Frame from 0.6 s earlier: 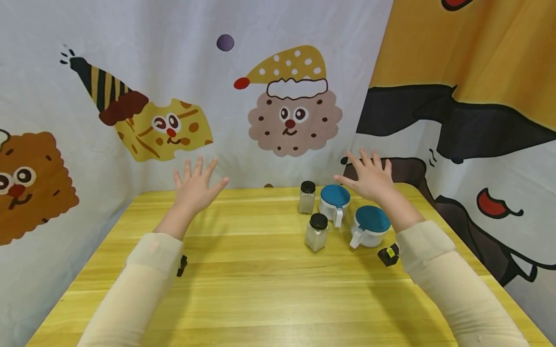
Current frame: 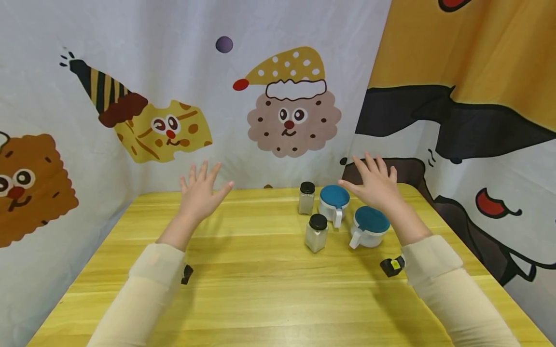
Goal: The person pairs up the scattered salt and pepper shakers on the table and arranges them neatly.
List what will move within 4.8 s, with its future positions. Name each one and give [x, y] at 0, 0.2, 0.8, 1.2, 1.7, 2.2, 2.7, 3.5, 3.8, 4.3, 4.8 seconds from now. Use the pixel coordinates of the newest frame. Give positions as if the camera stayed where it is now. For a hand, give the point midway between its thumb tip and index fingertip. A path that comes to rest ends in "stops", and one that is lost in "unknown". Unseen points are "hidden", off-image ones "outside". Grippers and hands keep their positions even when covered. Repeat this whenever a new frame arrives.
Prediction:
right hand: [349, 169] [351, 170] [359, 177] unknown

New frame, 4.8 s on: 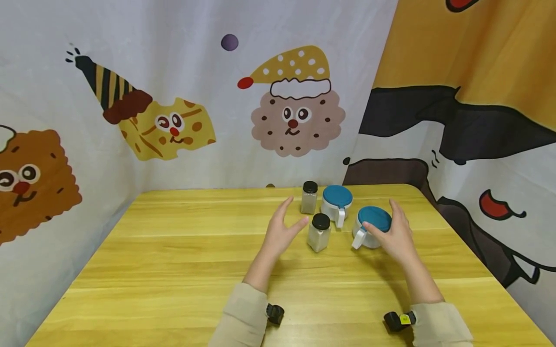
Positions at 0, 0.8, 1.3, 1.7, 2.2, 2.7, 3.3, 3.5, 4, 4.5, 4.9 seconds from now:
left hand: [302, 206] [314, 214] [319, 216] [323, 217] [326, 219] [328, 219] [328, 220] [328, 220] [327, 220] [323, 218] [320, 215]

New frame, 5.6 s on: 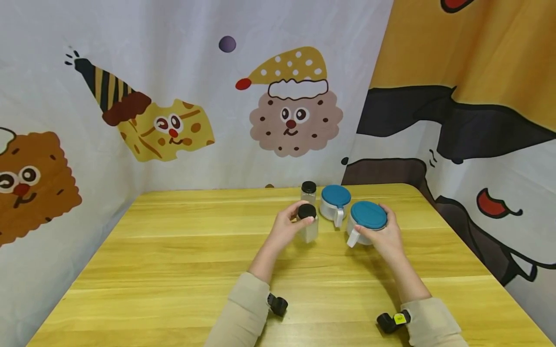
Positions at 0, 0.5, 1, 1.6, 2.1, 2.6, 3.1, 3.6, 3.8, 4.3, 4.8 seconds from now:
glass shaker with black cap: [307, 224] [306, 223] [306, 222] [304, 222] [299, 222] [297, 224] [293, 225] [288, 228] [287, 228] [281, 231] [277, 234]
white seasoning pot with blue lid: [367, 223] [364, 221] [361, 220] [358, 220] [356, 220] [352, 221] [348, 223] [345, 224] [343, 224] [341, 226] [336, 227]
left hand: [313, 211] [313, 212] [312, 209] [310, 210] [305, 211] [302, 211] [298, 213] [294, 216] [291, 217] [287, 221] [283, 224]

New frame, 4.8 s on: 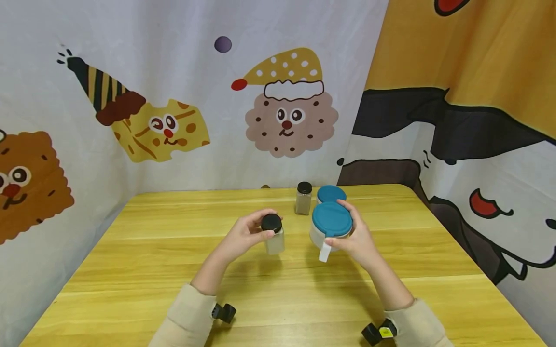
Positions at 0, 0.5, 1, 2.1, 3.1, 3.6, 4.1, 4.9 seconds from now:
glass shaker with black cap: [273, 234] [265, 234] [261, 235] [244, 239] [227, 245] [221, 245] [217, 245] [212, 248]
white seasoning pot with blue lid: [331, 227] [323, 231] [316, 231] [300, 232] [285, 234] [280, 235] [272, 234] [262, 236]
left hand: [279, 224] [270, 224] [266, 225] [249, 230] [230, 235] [224, 235] [219, 235] [214, 238]
right hand: [334, 219] [326, 222] [318, 223] [300, 224] [285, 225] [279, 226] [272, 226] [262, 227]

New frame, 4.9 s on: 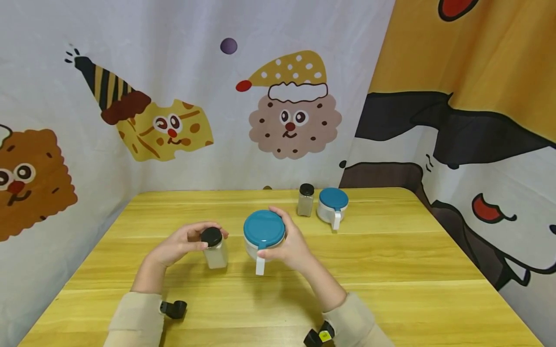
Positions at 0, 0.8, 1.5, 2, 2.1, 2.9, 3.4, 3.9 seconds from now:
glass shaker with black cap: [214, 248] [208, 249] [205, 251] stops
white seasoning pot with blue lid: [264, 237] [256, 242] [249, 246] [245, 249] [244, 250] [240, 253] stops
left hand: [216, 238] [211, 240] [207, 242] stops
right hand: [264, 228] [255, 234] [248, 238] [244, 241] [243, 242] [238, 245] stops

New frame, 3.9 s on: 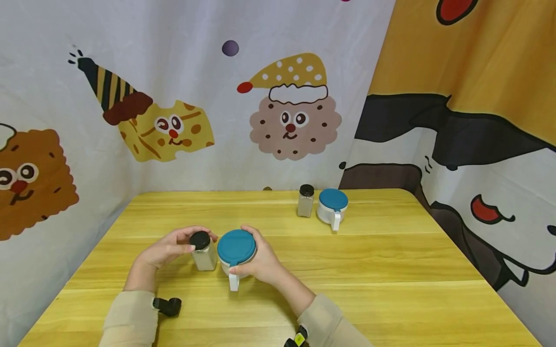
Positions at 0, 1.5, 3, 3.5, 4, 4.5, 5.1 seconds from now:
left hand: [204, 241] [205, 241] [205, 241] [205, 240] [206, 234] [205, 227] [204, 222]

